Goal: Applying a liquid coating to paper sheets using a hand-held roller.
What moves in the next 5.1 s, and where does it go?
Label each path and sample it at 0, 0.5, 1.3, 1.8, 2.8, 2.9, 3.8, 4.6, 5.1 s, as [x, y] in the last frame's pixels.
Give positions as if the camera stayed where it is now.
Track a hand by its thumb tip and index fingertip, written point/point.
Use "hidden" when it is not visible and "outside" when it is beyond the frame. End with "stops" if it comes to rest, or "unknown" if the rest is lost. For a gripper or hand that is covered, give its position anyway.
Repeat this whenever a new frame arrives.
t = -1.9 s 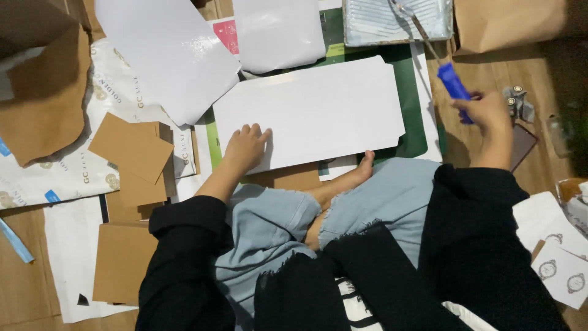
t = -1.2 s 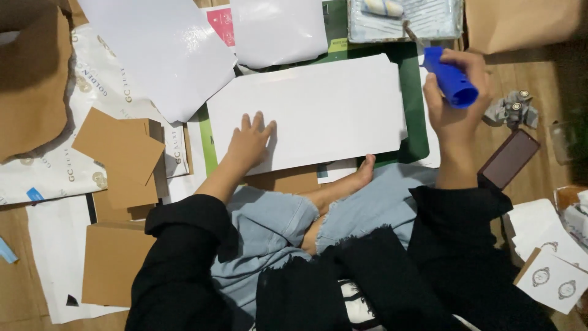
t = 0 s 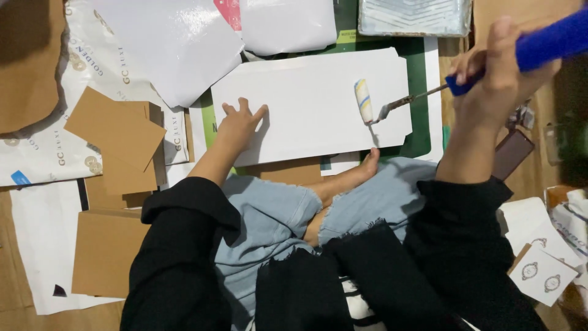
blue-handled paint roller: [456, 84] [421, 65] [422, 62] [348, 39] outside [355, 31] [547, 42] [524, 100] [503, 108]
left hand: [243, 130]/[262, 106] [236, 137]/[242, 113] [225, 104]/[227, 91] [187, 116]/[204, 107] [181, 105]/[183, 66] [183, 110]/[185, 75] [193, 117]/[179, 93] [183, 110]/[171, 105] [157, 90]/[150, 72]
right hand: [496, 26]/[509, 36] outside/[453, 20] [468, 9]/[462, 33] outside outside outside outside [586, 63]/outside [543, 64]/[532, 91]

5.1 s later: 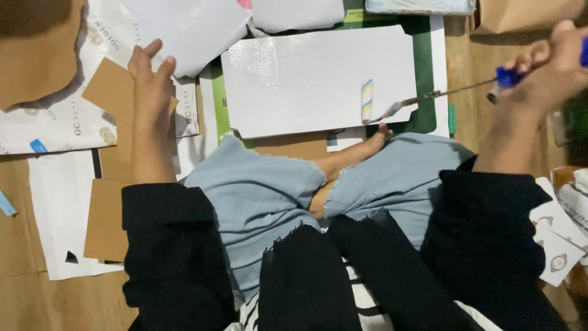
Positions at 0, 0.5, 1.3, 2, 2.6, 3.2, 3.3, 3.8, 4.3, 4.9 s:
blue-handled paint roller: [505, 78] [447, 90] [344, 103] [327, 88] [317, 68] [338, 55] [396, 59] [361, 99] [349, 111] [326, 109]
left hand: [171, 60]/[163, 44] [176, 60]/[170, 51] [139, 70]/[146, 55] [221, 125]/[221, 127] [200, 86]/[192, 93] [202, 73]/[194, 76] [200, 73]/[192, 77] [204, 73]/[192, 74] [219, 71]/[202, 68] [222, 70]/[205, 66]
right hand: [544, 31]/[533, 59] [480, 46]/[486, 55] [372, 62]/[383, 72] [350, 43]/[359, 55] [339, 22]/[349, 33] [371, 11]/[379, 20] [437, 10]/[441, 20] [388, 60]/[401, 67] [375, 73]/[386, 80] [347, 72]/[358, 79]

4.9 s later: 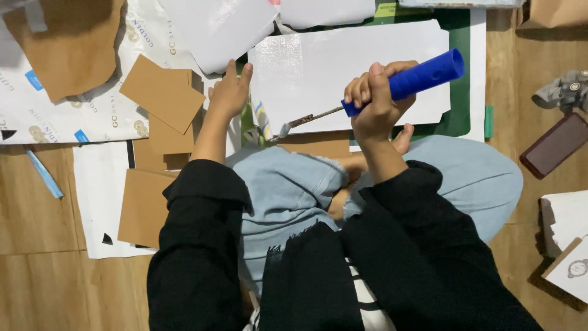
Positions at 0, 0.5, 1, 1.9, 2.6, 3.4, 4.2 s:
blue-handled paint roller: [350, 107] [468, 109] [500, 115] [525, 101] [470, 111] outside [556, 41]
left hand: [247, 65]/[231, 61] [241, 63]/[226, 60] [216, 68]/[202, 68] [222, 66]/[208, 64] [225, 66]/[210, 68] [215, 68]/[202, 68] [226, 67]/[211, 64]
right hand: [374, 68]/[385, 75] [514, 70]/[525, 82] [546, 76]/[568, 81] [580, 63]/outside [519, 70]/[539, 75] outside outside

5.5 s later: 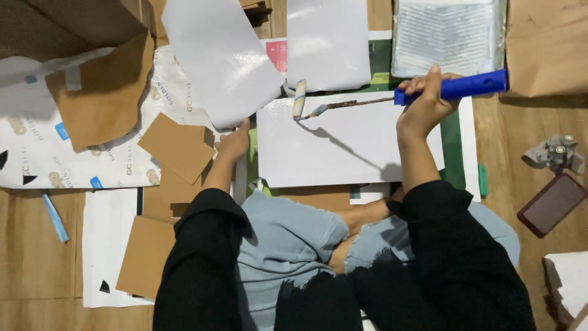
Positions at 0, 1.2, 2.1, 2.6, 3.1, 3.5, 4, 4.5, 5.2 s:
blue-handled paint roller: [401, 97] [419, 99] outside outside outside [564, 188] [527, 191] outside outside
left hand: [245, 117]/[244, 128] [222, 103]/[226, 98] [242, 136]/[235, 134] [241, 139]/[235, 137] [236, 139]/[232, 139] [236, 139]/[231, 139] [233, 139]/[228, 138] [230, 140]/[226, 138] [242, 142]/[238, 138]
right hand: [437, 66]/[442, 79] [458, 56]/[473, 68] outside outside outside outside [565, 161]/[576, 173] outside outside

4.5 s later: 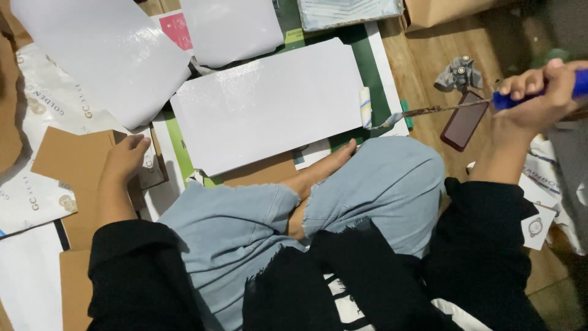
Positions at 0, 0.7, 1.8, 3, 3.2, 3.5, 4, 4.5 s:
blue-handled paint roller: [502, 100] [485, 63] hidden [393, 74] [449, 47] [424, 41] [402, 65] [402, 65]
left hand: [145, 137]/[142, 137] [160, 136]/[156, 133] [169, 111]/[162, 117] [156, 109]/[158, 111] [162, 109]/[167, 114] [169, 109]/[165, 114] [171, 106]/[164, 112] [182, 98]/[181, 100]
right hand: [542, 66]/[545, 80] [534, 35]/[520, 45] unknown

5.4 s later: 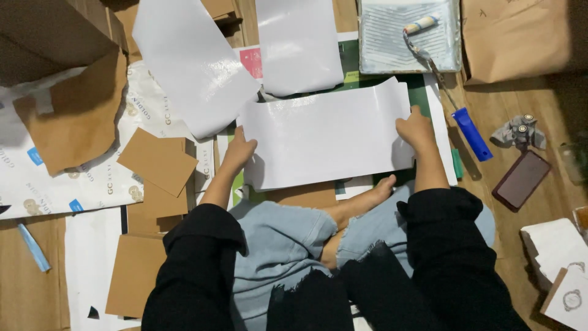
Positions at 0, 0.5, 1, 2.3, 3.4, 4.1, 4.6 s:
white paper sheet with notched corners: [326, 135] [327, 133] [336, 130] [327, 136] [350, 118] [331, 109] [216, 22]
left hand: [257, 142]/[242, 127] [254, 145]/[241, 124] [249, 145]/[238, 120] [251, 150]/[239, 132] [237, 142]/[233, 128] [220, 130]/[218, 114] [245, 119]/[220, 84]
right hand: [400, 123]/[410, 110] [412, 126]/[402, 91] [430, 132]/[426, 97] [400, 125]/[399, 111] [446, 127]/[445, 101] [426, 125]/[425, 98] [248, 81]/[261, 65]

